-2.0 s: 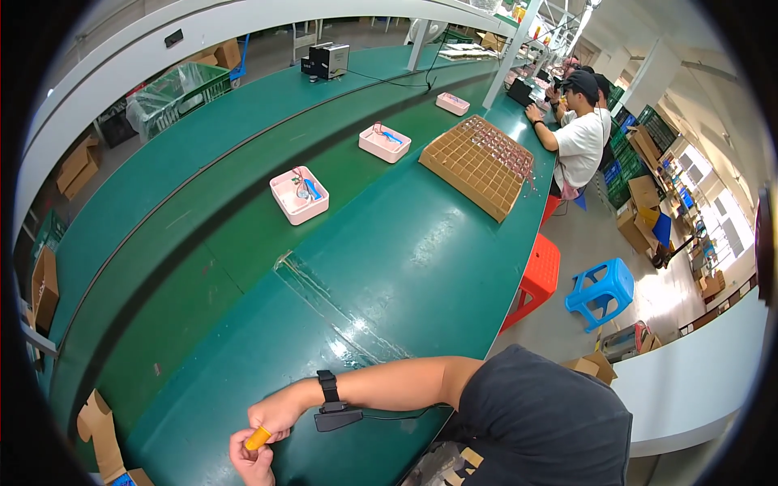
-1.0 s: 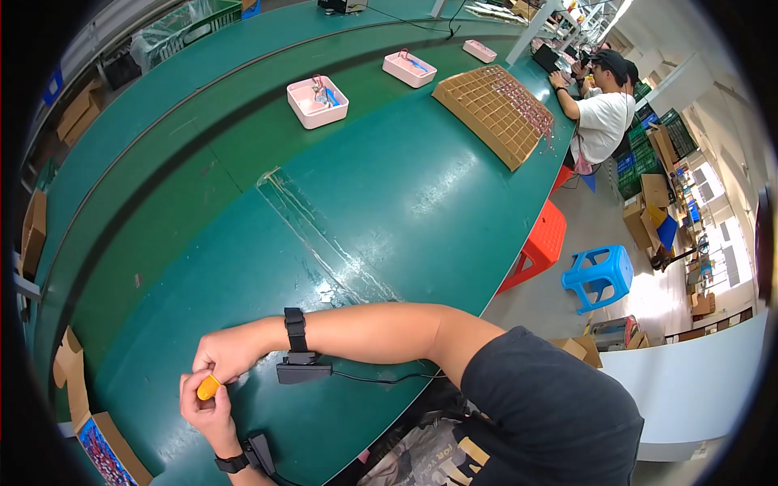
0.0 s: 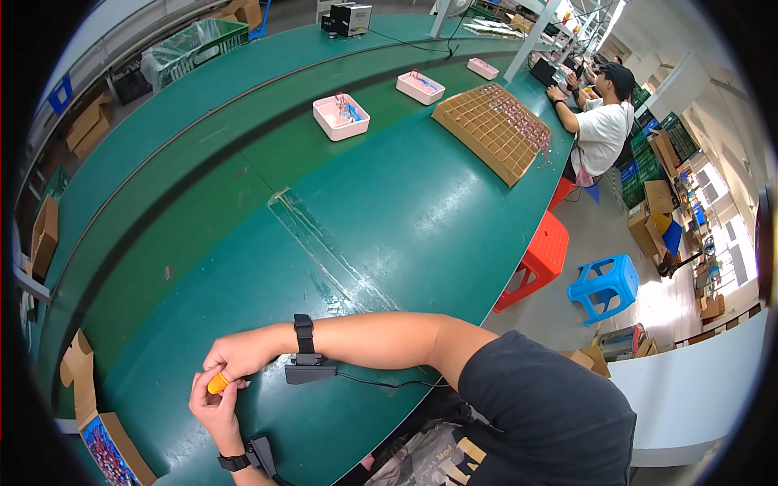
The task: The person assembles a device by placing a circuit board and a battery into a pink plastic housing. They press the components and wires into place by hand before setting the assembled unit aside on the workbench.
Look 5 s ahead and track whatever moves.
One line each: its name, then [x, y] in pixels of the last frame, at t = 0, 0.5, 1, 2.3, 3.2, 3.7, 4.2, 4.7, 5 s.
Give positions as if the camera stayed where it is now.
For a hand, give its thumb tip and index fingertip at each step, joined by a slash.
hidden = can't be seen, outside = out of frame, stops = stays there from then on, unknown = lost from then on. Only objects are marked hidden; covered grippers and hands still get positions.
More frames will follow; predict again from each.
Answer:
left hand: [228, 380]/[217, 367] [233, 378]/[217, 363] [228, 377]/[215, 363] [222, 379]/[213, 369] [233, 381]/[217, 363] [263, 360]/[248, 343] [262, 355]/[248, 339] [258, 365]/[244, 348] [231, 384]/[217, 373]
right hand: [223, 387]/[227, 389] [215, 390]/[225, 386] [218, 381]/[221, 388] [215, 387]/[222, 393] [221, 388]/[223, 396] [238, 365]/[237, 370] [243, 359]/[242, 365] [237, 369]/[233, 374] [217, 397]/[220, 397]

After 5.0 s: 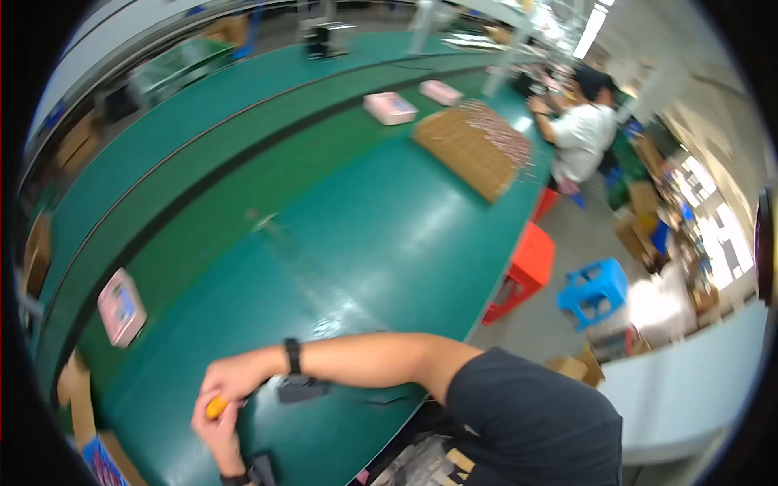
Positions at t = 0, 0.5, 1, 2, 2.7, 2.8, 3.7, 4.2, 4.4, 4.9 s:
left hand: [233, 398]/[219, 387] [223, 399]/[212, 387] [221, 400]/[208, 385] [220, 395]/[208, 381] [216, 396]/[207, 383] [220, 397]/[208, 383] [225, 399]/[214, 387] [217, 396]/[208, 383] [214, 395]/[205, 383] [220, 398]/[211, 384]

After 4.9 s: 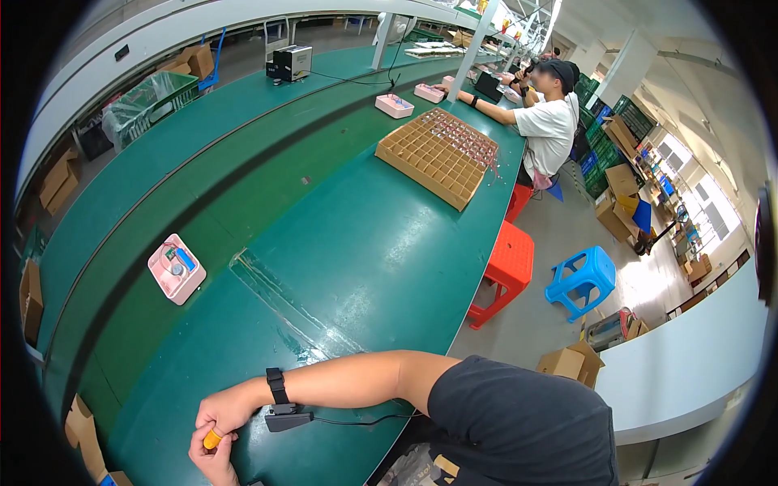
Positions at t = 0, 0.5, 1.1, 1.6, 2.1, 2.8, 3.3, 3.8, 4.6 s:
left hand: [218, 433]/[207, 420] [218, 433]/[208, 421] [220, 433]/[208, 421] [219, 437]/[206, 425] [221, 440]/[208, 429] [217, 435]/[206, 424] [174, 462]/[160, 444] unknown

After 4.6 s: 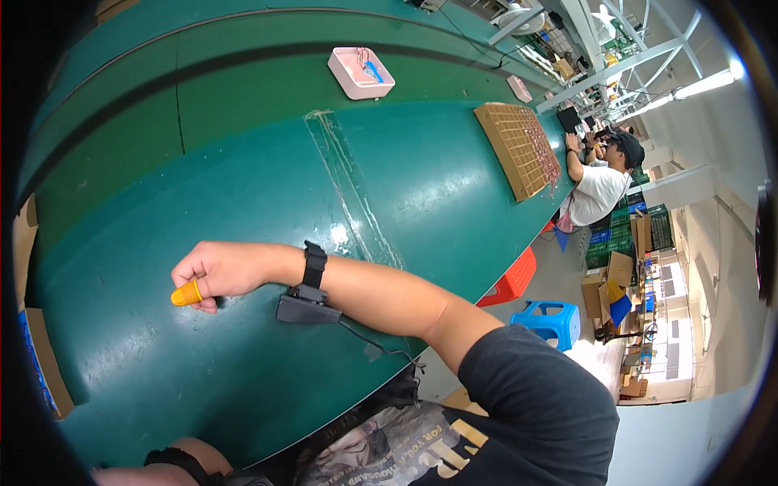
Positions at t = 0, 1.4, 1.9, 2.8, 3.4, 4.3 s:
right hand: [177, 299]/[201, 304] [182, 304]/[205, 307] [190, 302]/[215, 304] [215, 305]/[236, 309] [201, 301]/[223, 305] [206, 304]/[224, 305]

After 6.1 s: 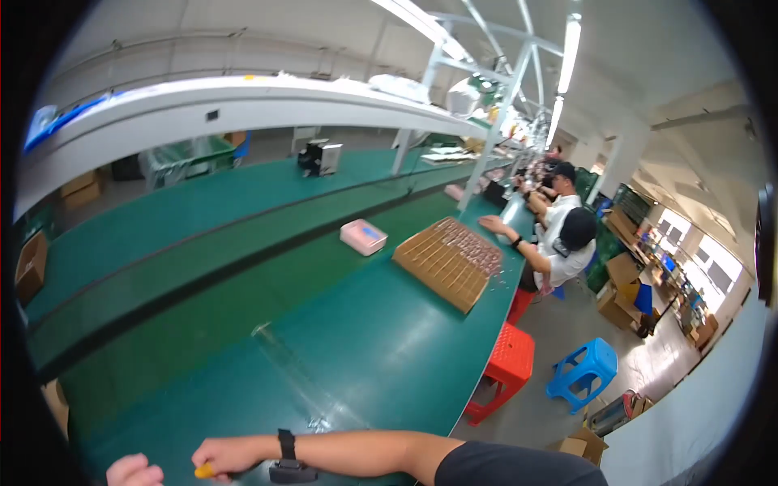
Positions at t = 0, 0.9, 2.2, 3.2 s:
left hand: outside/[149, 472] [237, 426]/[239, 408] [248, 438]/[233, 427] [243, 444]/[235, 437]
right hand: [197, 473]/[216, 476] [230, 417]/[245, 422] [223, 430]/[241, 435] [228, 438]/[231, 440]

